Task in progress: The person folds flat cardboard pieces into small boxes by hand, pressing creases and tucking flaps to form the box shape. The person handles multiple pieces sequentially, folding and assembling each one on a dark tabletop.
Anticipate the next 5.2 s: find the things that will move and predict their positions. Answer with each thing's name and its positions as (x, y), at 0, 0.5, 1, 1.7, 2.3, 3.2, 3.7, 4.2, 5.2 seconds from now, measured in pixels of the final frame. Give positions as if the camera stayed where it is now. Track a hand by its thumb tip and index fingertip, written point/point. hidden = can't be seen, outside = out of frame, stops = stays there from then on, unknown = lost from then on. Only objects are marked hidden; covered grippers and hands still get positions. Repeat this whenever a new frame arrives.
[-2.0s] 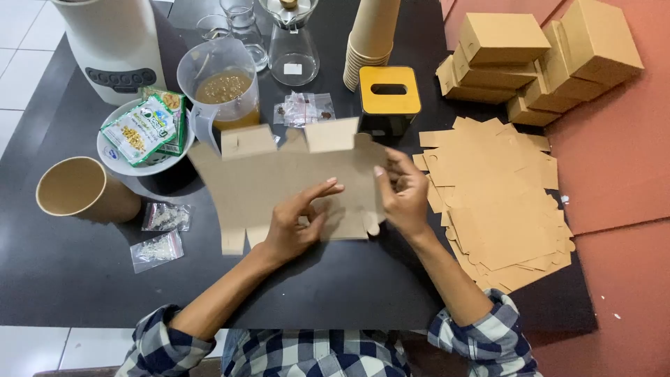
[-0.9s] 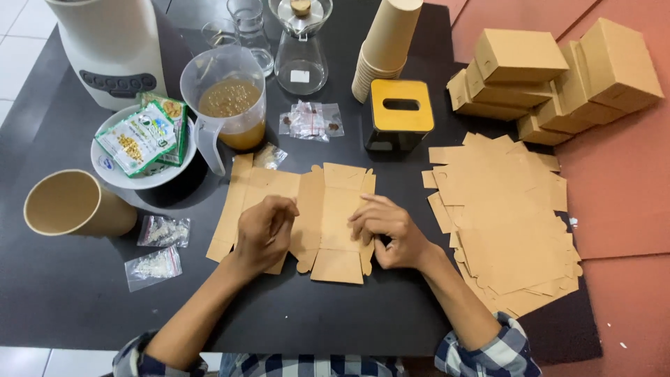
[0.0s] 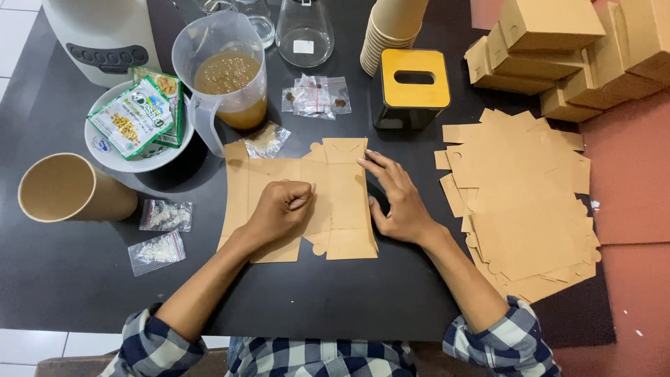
flat brown cardboard box blank: (300, 201) (300, 201) (295, 209) (293, 212) (293, 213) (294, 213) (294, 212) (293, 213) (296, 243)
small clear zip bag of pale grains: (266, 139) (266, 139) (266, 139) (266, 139) (266, 139) (266, 139) (266, 139) (266, 139) (212, 175)
left hand: (311, 195)/(290, 209) (336, 214)/(335, 183) (342, 241)/(348, 199) (345, 244)/(353, 192) (345, 247)/(353, 192) (345, 246)/(354, 192) (345, 247)/(353, 193) (346, 246)/(353, 192) (276, 197)/(252, 162)
right hand: (372, 199)/(359, 162) (353, 217)/(345, 176) (355, 230)/(357, 172) (357, 208)/(359, 163) (357, 208)/(360, 155) (356, 214)/(360, 158) (355, 217)/(362, 155) (355, 243)/(350, 175) (351, 236)/(376, 228)

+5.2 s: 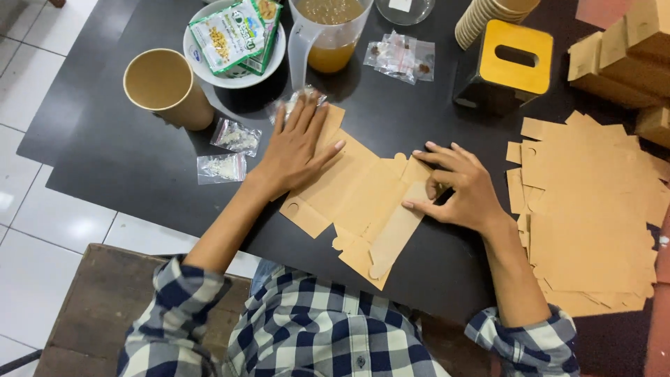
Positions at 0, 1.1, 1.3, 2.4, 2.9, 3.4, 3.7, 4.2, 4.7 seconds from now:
flat brown cardboard box blank: (351, 194) (353, 177) (352, 168) (357, 161) (357, 162) stops
small clear zip bag of pale grains: (294, 105) (269, 118) stops
left hand: (345, 144)/(327, 106) (409, 232)/(441, 173) (410, 221)/(438, 162) (395, 231)/(427, 163) (395, 230)/(427, 162) (406, 204)/(423, 147) (406, 186)/(415, 152) (404, 196)/(419, 148) (405, 200)/(417, 171)
right hand: (406, 201)/(433, 199) (438, 168)/(435, 170) (435, 168)/(433, 156) (420, 186)/(427, 146) (420, 197)/(428, 146) (399, 222)/(427, 146) (412, 203)/(435, 140) (410, 202)/(434, 157) (431, 170)/(439, 166)

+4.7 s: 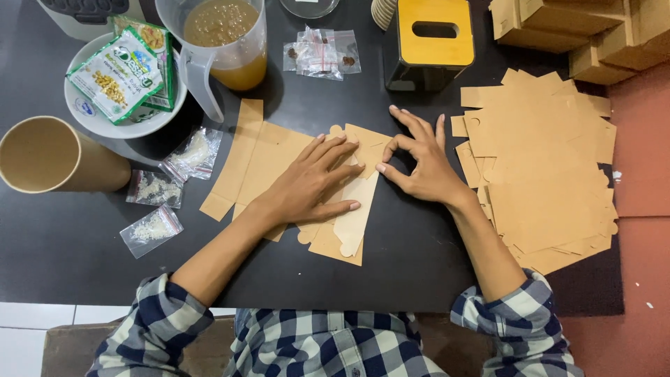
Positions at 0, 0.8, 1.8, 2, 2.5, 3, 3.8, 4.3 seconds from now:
left hand: (359, 208)/(364, 172) (361, 209)/(359, 171) (357, 204)/(365, 167) (357, 204)/(365, 165) (358, 206)/(362, 170) (353, 207)/(363, 171) (354, 208)/(363, 172) (344, 213)/(364, 171)
right hand: (378, 168)/(385, 162) (352, 151)/(380, 147) (374, 163)/(381, 154) (368, 160)/(379, 150) (356, 151)/(378, 148) (373, 162)/(381, 152) (363, 157)/(381, 150) (369, 161)/(384, 152)

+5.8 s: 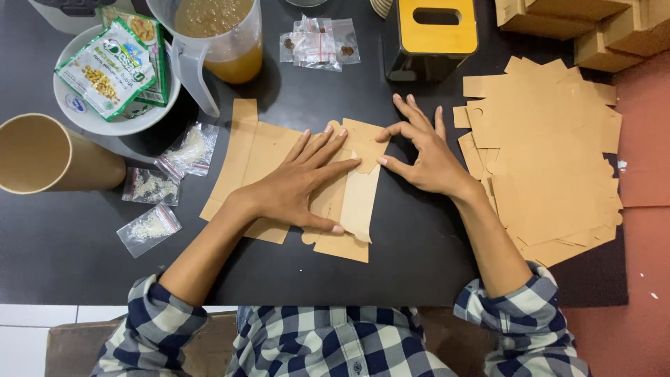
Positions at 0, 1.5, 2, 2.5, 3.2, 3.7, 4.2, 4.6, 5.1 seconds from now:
left hand: (345, 239)/(361, 163) (350, 218)/(362, 159) (352, 217)/(360, 158) stops
right hand: (379, 161)/(379, 141) (358, 230)/(352, 147) (352, 231)/(349, 141) (365, 230)/(353, 144) (355, 231)/(352, 143) (368, 230)/(355, 144) (346, 230)/(352, 136) (361, 232)/(354, 144) (364, 233)/(357, 143)

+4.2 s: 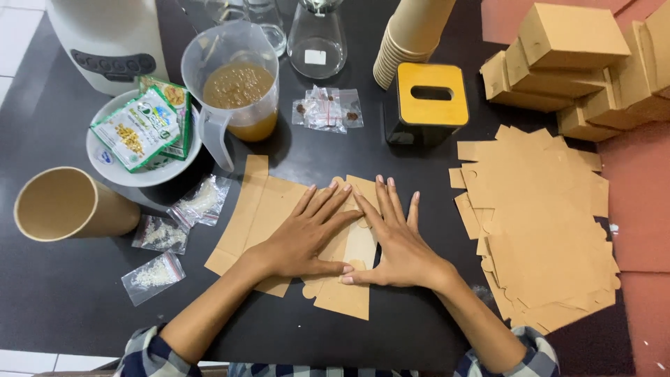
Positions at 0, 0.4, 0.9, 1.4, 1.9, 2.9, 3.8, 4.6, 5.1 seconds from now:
flat brown cardboard box blank: (298, 237) (299, 238) (299, 236) (302, 241) (305, 242) (350, 199) (401, 235) (365, 232) (357, 232)
left hand: (354, 273)/(360, 214) (355, 272)/(362, 214) (355, 274)/(362, 208) (312, 239)/(340, 198) (317, 241)/(346, 210) (293, 249)/(289, 241) (360, 254)/(373, 199) (346, 249)/(346, 223) (302, 299)/(340, 277)
right hand: (346, 286)/(354, 194) (361, 289)/(356, 201) (364, 289)/(358, 201) (357, 296)/(341, 257) (396, 266)/(374, 262) (412, 211)/(424, 182) (462, 296)/(455, 286) (421, 301)/(426, 292) (423, 315)/(410, 285)

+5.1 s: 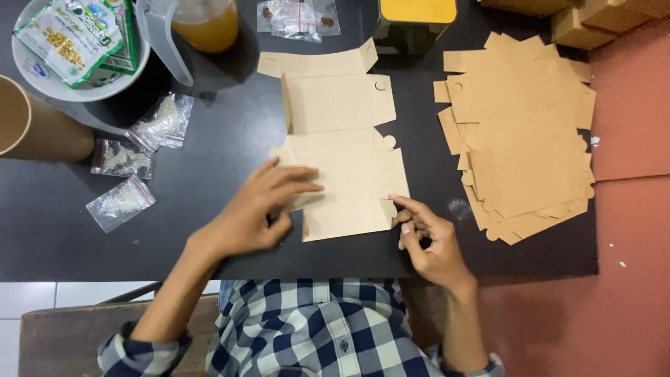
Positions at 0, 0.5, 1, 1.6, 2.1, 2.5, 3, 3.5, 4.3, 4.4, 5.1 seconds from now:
flat brown cardboard box blank: (338, 147) (338, 147) (336, 132) stops
left hand: (284, 215)/(322, 190) (305, 230)/(316, 222) (295, 195)/(296, 188) (302, 187)/(299, 178) (359, 209)/(330, 170) (383, 227)/(365, 173) (406, 239)/(377, 181) (404, 240)/(376, 181) (404, 240)/(385, 187) stops
right hand: (405, 227)/(393, 200) (409, 210)/(397, 204) (391, 181)/(395, 187) (390, 183)/(398, 182) (388, 179)/(384, 179) (378, 183)/(383, 175) (379, 156)/(375, 149) (375, 191)/(349, 127) (377, 167)/(352, 130) (377, 167)/(351, 130) (377, 192)/(348, 129)

